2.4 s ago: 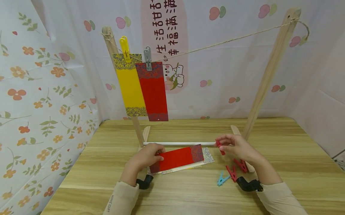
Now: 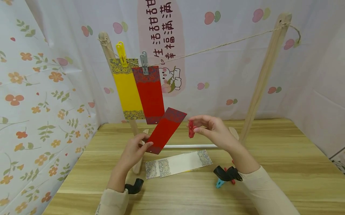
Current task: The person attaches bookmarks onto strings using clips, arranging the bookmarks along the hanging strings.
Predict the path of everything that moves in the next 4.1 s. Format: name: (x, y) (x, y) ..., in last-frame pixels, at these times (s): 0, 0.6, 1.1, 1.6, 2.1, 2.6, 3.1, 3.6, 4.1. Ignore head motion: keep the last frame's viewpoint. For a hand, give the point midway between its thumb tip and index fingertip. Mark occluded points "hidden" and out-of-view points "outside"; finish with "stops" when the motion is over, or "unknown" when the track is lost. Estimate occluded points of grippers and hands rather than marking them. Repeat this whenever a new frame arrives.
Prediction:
red bookmark: (166, 130) (164, 123) (164, 116) (164, 108) (164, 103) (164, 98) (164, 97) (165, 96) (166, 96)
red clip: (191, 129) (180, 114) (173, 101) (169, 82) (165, 68) (168, 55) (166, 53) (163, 59) (165, 61)
left hand: (155, 143) (156, 137) (158, 132) (160, 126) (161, 122) (161, 118) (162, 117) stops
right hand: (193, 126) (182, 111) (175, 96) (172, 76) (169, 61) (171, 45) (168, 44) (165, 50) (165, 52)

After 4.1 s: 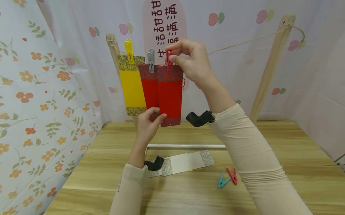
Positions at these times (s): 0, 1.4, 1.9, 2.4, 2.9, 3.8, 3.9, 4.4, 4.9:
left hand: (167, 115) (164, 123) (161, 130) (171, 143) (176, 152) (174, 161) (174, 163) (174, 168) (173, 169)
right hand: (170, 52) (185, 68) (210, 103) (228, 127) (238, 139) (241, 160) (240, 163) (242, 168) (243, 169)

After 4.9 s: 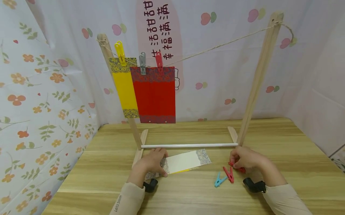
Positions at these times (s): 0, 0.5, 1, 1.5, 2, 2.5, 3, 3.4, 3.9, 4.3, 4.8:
cream bookmark: (184, 161) (184, 161) (183, 160) (182, 159) (180, 154) (184, 151) (186, 148) (184, 142) (182, 136) (182, 130) (180, 118)
red clip: (238, 167) (236, 161) (233, 159) (232, 158) (230, 158) (228, 154) (225, 152) (222, 149) (214, 143) (210, 133) (201, 121)
left hand: (169, 168) (169, 166) (168, 164) (167, 160) (167, 156) (168, 155) (168, 154) (167, 151) (165, 148) (166, 143) (165, 135)
right hand: (237, 167) (235, 160) (232, 159) (231, 159) (229, 158) (227, 154) (223, 151) (223, 147) (216, 143) (212, 132) (205, 119)

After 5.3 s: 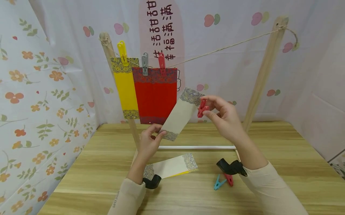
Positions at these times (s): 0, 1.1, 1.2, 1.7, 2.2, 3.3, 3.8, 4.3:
cream bookmark: (181, 115) (182, 108) (182, 108) (184, 104) (185, 103) (186, 99) (189, 97) (192, 100)
red clip: (202, 108) (194, 77) (193, 74) (196, 59) (193, 53) (193, 56) (194, 59) (193, 65)
left hand: (168, 132) (172, 128) (172, 128) (175, 125) (177, 126) (182, 122) (185, 120) (188, 124)
right hand: (204, 105) (197, 73) (196, 70) (198, 54) (195, 46) (194, 49) (194, 53) (193, 59)

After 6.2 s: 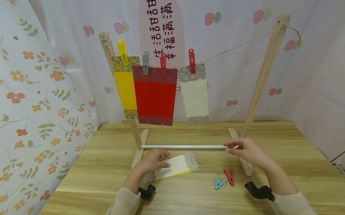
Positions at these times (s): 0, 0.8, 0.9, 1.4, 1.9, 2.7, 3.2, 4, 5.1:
cream bookmark: (172, 167) (171, 167) (171, 167) (173, 168) (172, 168) (174, 170) (174, 169) (174, 167) (183, 149)
red clip: (230, 177) (229, 178) (229, 178) (230, 178) (231, 169) (228, 167) (226, 167) (229, 157) (226, 148)
left hand: (172, 161) (170, 169) (170, 169) (169, 170) (168, 170) (171, 174) (170, 173) (171, 166) (176, 153)
right hand: (227, 149) (229, 174) (230, 175) (231, 179) (231, 172) (228, 167) (229, 166) (227, 152) (225, 142)

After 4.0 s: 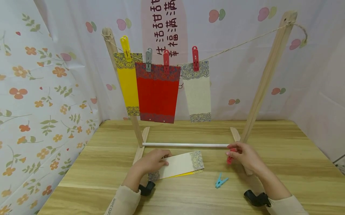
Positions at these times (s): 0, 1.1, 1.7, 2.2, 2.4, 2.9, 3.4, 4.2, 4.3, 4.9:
cream bookmark: (176, 165) (185, 147) (193, 138) (198, 126) (203, 121) (207, 112) (216, 101) (225, 96) (224, 96) (222, 95)
red clip: (231, 156) (229, 147) (228, 139) (225, 122) (227, 114) (228, 94) (229, 69) (230, 41) (230, 41) (230, 37)
left hand: (172, 164) (178, 151) (183, 144) (189, 134) (193, 130) (200, 122) (210, 114) (220, 110) (219, 110) (218, 108)
right hand: (229, 151) (227, 141) (227, 135) (226, 119) (227, 111) (229, 91) (232, 63) (233, 31) (232, 30) (232, 27)

